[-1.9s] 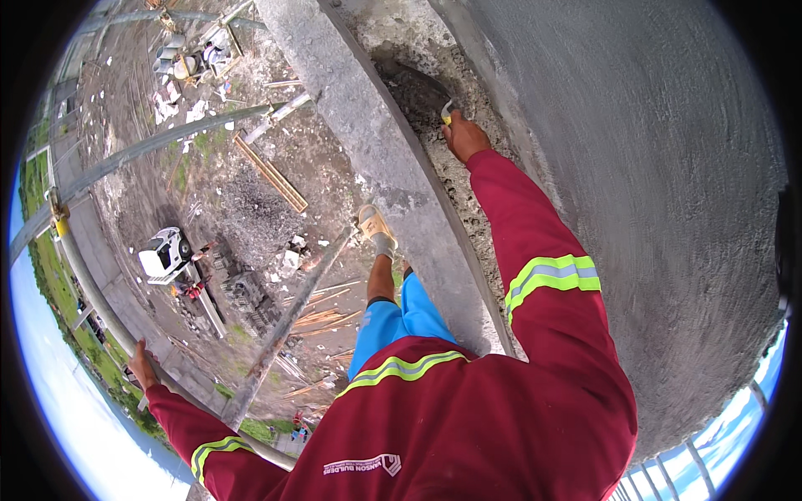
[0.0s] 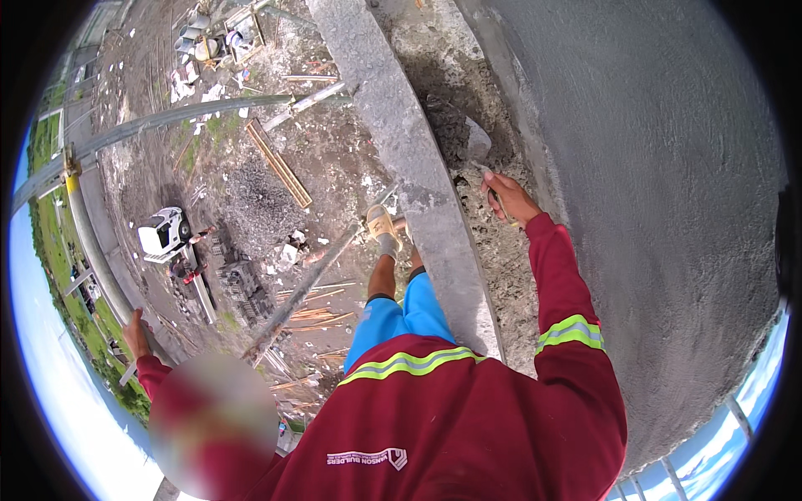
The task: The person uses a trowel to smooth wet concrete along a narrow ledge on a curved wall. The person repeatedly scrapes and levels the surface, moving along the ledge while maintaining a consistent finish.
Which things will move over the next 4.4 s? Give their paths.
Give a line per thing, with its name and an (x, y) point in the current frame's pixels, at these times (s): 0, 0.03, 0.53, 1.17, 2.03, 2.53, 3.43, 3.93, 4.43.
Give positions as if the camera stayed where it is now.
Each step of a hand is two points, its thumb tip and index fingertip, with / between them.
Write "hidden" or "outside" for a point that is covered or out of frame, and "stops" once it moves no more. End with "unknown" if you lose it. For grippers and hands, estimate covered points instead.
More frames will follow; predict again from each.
steel trowel with yellow and black handle: (471, 145) (472, 144) (346, 163) (476, 88) (483, 149) (486, 169) (468, 149) (478, 130) (424, 126)
right hand: (486, 172)/(484, 190) (489, 174)/(485, 192) (369, 222)/(379, 201) (485, 125)/(496, 119) (488, 191)/(497, 183) (508, 207)/(512, 197) (475, 178)/(473, 189) (502, 186)/(489, 194) (446, 199)/(456, 180)

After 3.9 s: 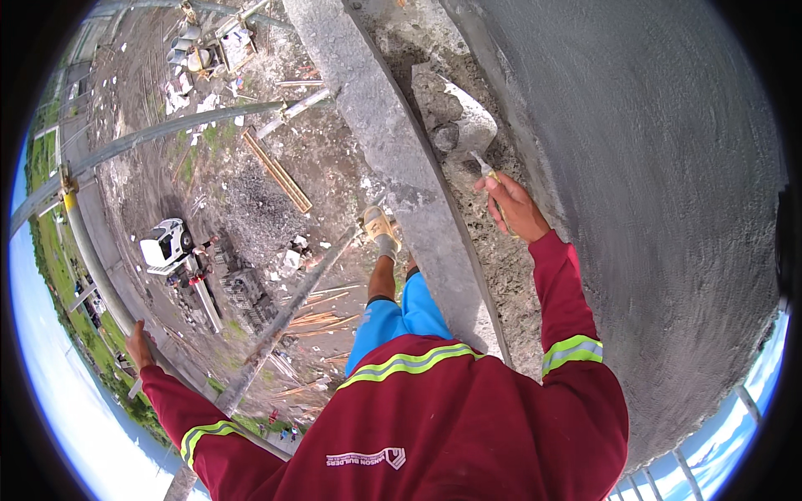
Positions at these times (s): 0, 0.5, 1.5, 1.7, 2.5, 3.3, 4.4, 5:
steel trowel with yellow and black handle: (464, 125) (408, 124) (486, 181) (464, 131) (472, 179) (455, 88) (444, 54) (453, 57)
right hand: (491, 180)/(479, 190) (434, 197)/(443, 177) (487, 221)/(499, 216) (470, 168)/(482, 160) (479, 216)/(483, 214) (466, 191)/(452, 184) (426, 110)/(443, 103) (434, 106)/(456, 109)

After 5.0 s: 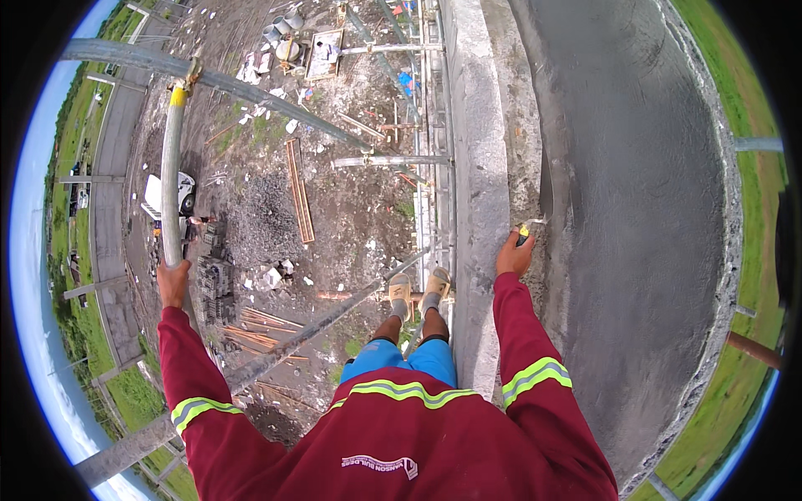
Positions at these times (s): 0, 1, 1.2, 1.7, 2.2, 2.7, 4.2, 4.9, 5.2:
steel trowel with yellow and black handle: (543, 200) (544, 201) (544, 203) (547, 203) (547, 206) (551, 204) (551, 193) (535, 155) (530, 158)
left hand: (185, 261)/(179, 262) (187, 156)/(176, 162) (183, 161)/(180, 165) (188, 158)/(179, 167) (183, 163)/(178, 169) (186, 163)/(180, 168) (181, 171)/(174, 174) (183, 167)/(173, 176) (182, 152)/(170, 158)
right hand: (517, 229)/(527, 235) (517, 230)/(524, 239) (518, 231)/(526, 240) (518, 233)/(529, 240) (519, 234)/(528, 241) (524, 234)/(538, 240) (530, 223)/(537, 234) (524, 193)/(528, 199) (517, 194)/(521, 200)

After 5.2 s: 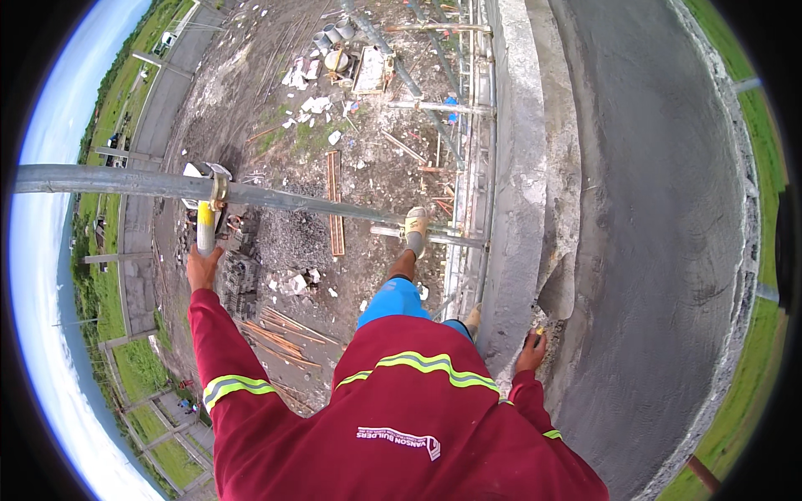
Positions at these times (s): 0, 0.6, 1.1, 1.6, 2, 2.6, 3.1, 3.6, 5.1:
steel trowel with yellow and black handle: (556, 293) (518, 374) (530, 287) (538, 345) (528, 376) (530, 375) (525, 359) (541, 339) (540, 351)
left hand: (217, 252)/(206, 250) (202, 248)/(198, 253) stops
right hand: (534, 331)/(537, 330) (510, 399)/(500, 408) (526, 318)/(516, 329) (526, 374)/(516, 384) (521, 390)/(507, 400) (522, 387)/(511, 395) (513, 386)/(506, 393) (524, 367)/(519, 376) (525, 374)/(520, 382)

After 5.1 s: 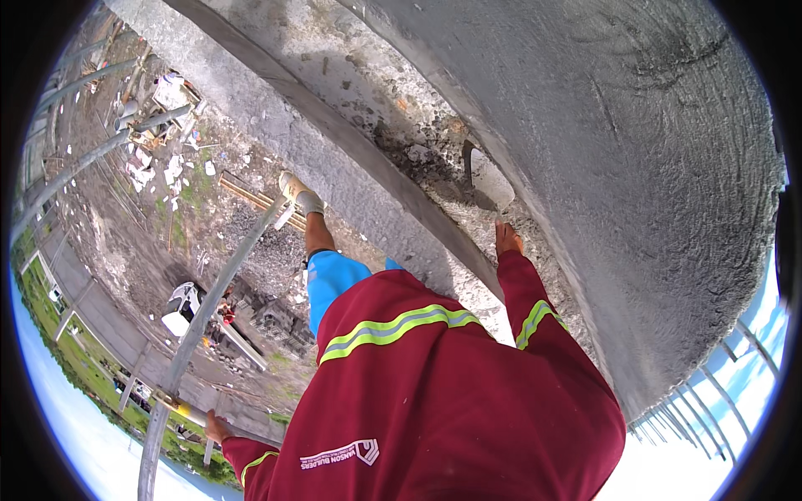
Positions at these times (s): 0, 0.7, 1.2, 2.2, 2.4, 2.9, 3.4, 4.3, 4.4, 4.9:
steel trowel with yellow and black handle: (493, 185) (479, 184) (448, 150) (496, 196) (512, 221) (487, 182) (453, 146) (493, 179) (471, 151) (484, 180)
right hand: (497, 222)/(501, 227) (488, 217)/(493, 224) (466, 186)/(476, 189) (502, 230)/(505, 236) (508, 242)/(511, 252) (494, 217)/(493, 228) (467, 182)/(472, 191) (492, 200)/(493, 220) (480, 184)/(479, 204) (487, 203)/(488, 221)

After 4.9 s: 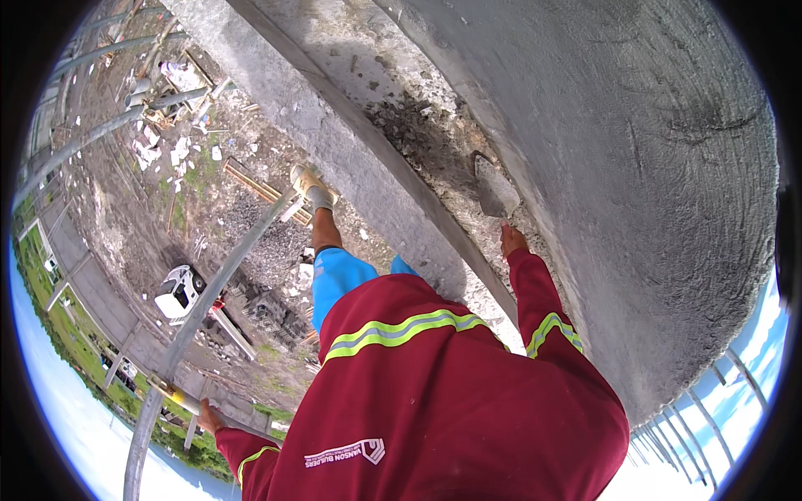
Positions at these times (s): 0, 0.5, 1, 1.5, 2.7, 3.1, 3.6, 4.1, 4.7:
steel trowel with yellow and black handle: (497, 193) (452, 150) (471, 136) (493, 170) (467, 182) (419, 129) (414, 117) (406, 74) (215, 77)
right hand: (499, 215)/(497, 233) (471, 187)/(481, 193) (477, 171)/(480, 184) (492, 198)/(489, 213) (476, 205)/(480, 220) (431, 152)/(438, 158) (429, 136)/(441, 156) (442, 105)/(438, 128) (268, 120)/(281, 100)

